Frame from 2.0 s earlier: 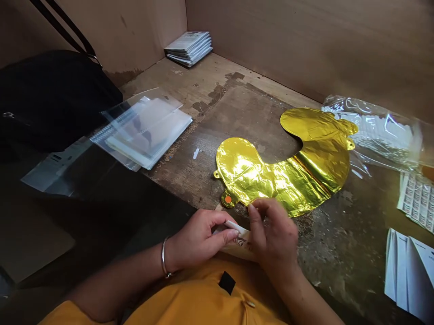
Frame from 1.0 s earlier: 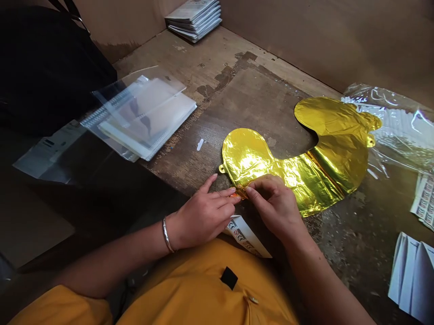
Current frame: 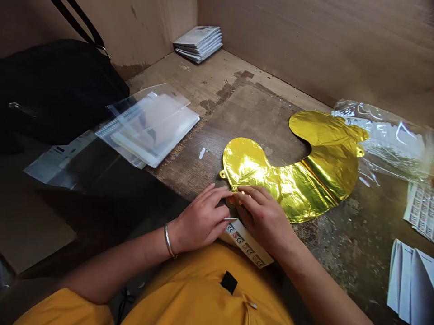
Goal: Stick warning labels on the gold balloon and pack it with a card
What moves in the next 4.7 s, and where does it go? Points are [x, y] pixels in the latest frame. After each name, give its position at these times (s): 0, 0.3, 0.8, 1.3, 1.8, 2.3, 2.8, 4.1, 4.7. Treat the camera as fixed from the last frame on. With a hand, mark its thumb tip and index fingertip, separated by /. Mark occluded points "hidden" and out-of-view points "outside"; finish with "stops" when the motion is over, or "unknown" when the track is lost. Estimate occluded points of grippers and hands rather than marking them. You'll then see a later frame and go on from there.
white warning label sheet: [245, 244] [245, 242] [246, 242] [248, 243] [253, 245] [245, 243] [248, 240] outside outside
gold foil C balloon: [298, 190] [298, 190] [298, 190] [295, 190] [304, 186] [305, 186] [333, 153] [337, 164] [337, 164]
left hand: [227, 220]/[228, 219] [227, 223]/[229, 224] [226, 221]/[228, 224] [227, 223]/[230, 225] [250, 218]/[248, 216] [243, 215]/[238, 214] [237, 213]/[238, 218] [236, 315]/[218, 279] outside/[301, 317]
right hand: [241, 203]/[233, 197] [242, 203]/[231, 194] [238, 203]/[230, 194] [245, 194]/[242, 197] [258, 176]/[266, 188] [257, 205]/[254, 178] [373, 131]/[368, 136] outside outside

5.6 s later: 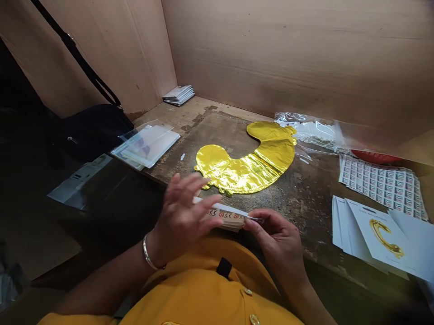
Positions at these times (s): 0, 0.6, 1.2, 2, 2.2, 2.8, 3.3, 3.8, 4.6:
white warning label sheet: [224, 217] [219, 211] [215, 204] [219, 202] [218, 206] [204, 214] [204, 215] [204, 215] [196, 201]
left hand: [219, 217]/[219, 200] [209, 196]/[208, 199] [198, 184]/[199, 193] [212, 193]/[215, 181] [219, 195]/[216, 199] [218, 196]/[220, 201] [218, 197]/[221, 202] [217, 195]/[218, 201] [199, 195]/[202, 198]
right hand: [247, 221]/[249, 221] [241, 203]/[241, 209] [237, 193]/[239, 201] [231, 196]/[230, 201] [227, 199]/[226, 205] [233, 193]/[232, 184] [230, 205]/[221, 197] [231, 202]/[223, 193] [215, 175]/[216, 178]

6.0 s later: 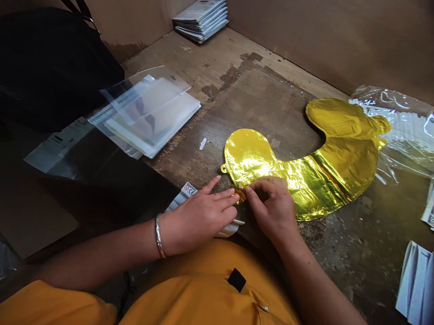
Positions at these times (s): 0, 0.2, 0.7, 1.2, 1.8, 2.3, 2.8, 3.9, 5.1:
white warning label sheet: [220, 227] [223, 227] [225, 227] [219, 225] [236, 227] [235, 227] [235, 226] [222, 257] [221, 254]
gold foil C balloon: [305, 185] [305, 185] [305, 185] [311, 186] [320, 185] [305, 164] [357, 157] stops
left hand: [226, 214]/[229, 217] [227, 212]/[232, 216] [227, 216]/[230, 216] [220, 215]/[219, 217] [248, 212]/[244, 211] [246, 210]/[245, 211] [247, 208]/[245, 212] [250, 232]/[250, 229] [252, 231]/[251, 228]
right hand: [248, 187]/[249, 193] [241, 187]/[257, 183] [250, 200]/[238, 192] [251, 189]/[250, 192] [281, 167]/[278, 182] [313, 165]/[308, 169] [400, 143]/[388, 139] [264, 224]/[258, 218] [265, 226]/[271, 213]

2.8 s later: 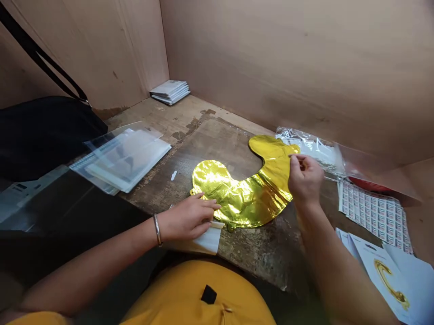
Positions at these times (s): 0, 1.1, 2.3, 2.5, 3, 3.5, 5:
white warning label sheet: [202, 240] [188, 267] [187, 264] [187, 265] [200, 237] [200, 245] [199, 244]
left hand: [210, 222]/[210, 226] [210, 240]/[212, 239] [210, 238]/[212, 237] [210, 236]/[211, 236] [197, 225]/[197, 229] [193, 232]/[198, 233] [196, 231]/[200, 232]
right hand: [293, 161]/[289, 159] [220, 231]/[215, 226] [222, 233]/[219, 218] [223, 236]/[215, 228] [232, 217]/[232, 218] [217, 204]/[217, 209] [213, 197]/[221, 199]

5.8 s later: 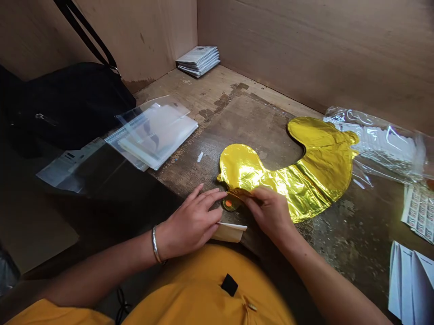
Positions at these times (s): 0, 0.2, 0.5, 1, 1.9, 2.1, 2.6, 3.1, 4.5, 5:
white warning label sheet: [227, 232] [229, 231] [232, 231] [236, 236] [236, 229] [238, 233] [244, 238] [233, 242] [240, 242] [235, 237]
gold foil C balloon: [292, 191] [293, 192] [294, 192] [294, 191] [327, 163] stops
left hand: [215, 221]/[217, 222] [218, 218]/[218, 219] [220, 216]/[220, 217] [232, 222]/[232, 221] [228, 214]/[235, 217] [231, 217]/[230, 221] [238, 228]/[235, 224] [239, 231]/[241, 229] [230, 227]/[231, 232] [225, 221]/[224, 224]
right hand: [242, 195]/[248, 205] [243, 191]/[252, 202] [253, 180]/[260, 198] [250, 181]/[255, 192] [380, 137]/[381, 139] [359, 160]/[349, 159] [264, 224]/[264, 230] [250, 226]/[246, 221] [277, 205]/[277, 206] [245, 194]/[245, 198]

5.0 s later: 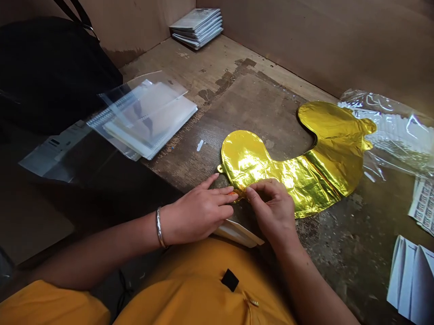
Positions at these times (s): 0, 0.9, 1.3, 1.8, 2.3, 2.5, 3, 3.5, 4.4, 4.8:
white warning label sheet: [237, 234] [236, 233] [237, 231] [234, 238] [240, 236] [243, 236] [242, 234] [241, 234] [244, 244] [243, 243]
gold foil C balloon: [300, 183] [300, 183] [300, 183] [300, 183] [305, 187] [308, 185] [299, 180] [354, 147] [366, 162] [366, 162]
left hand: [227, 216]/[225, 219] [227, 215]/[226, 219] [225, 214]/[228, 216] [219, 220]/[219, 223] [221, 219]/[221, 220] [233, 217]/[231, 218] [237, 210]/[234, 214] [235, 210]/[234, 215] [250, 226]/[243, 224] [249, 217]/[244, 232]
right hand: [249, 187]/[249, 192] [243, 186]/[243, 190] [246, 177]/[253, 179] [241, 202]/[235, 191] [245, 186]/[248, 194] [252, 175]/[260, 191] [282, 183]/[276, 183] outside/[404, 134] [268, 230]/[265, 219] [258, 228]/[255, 226]

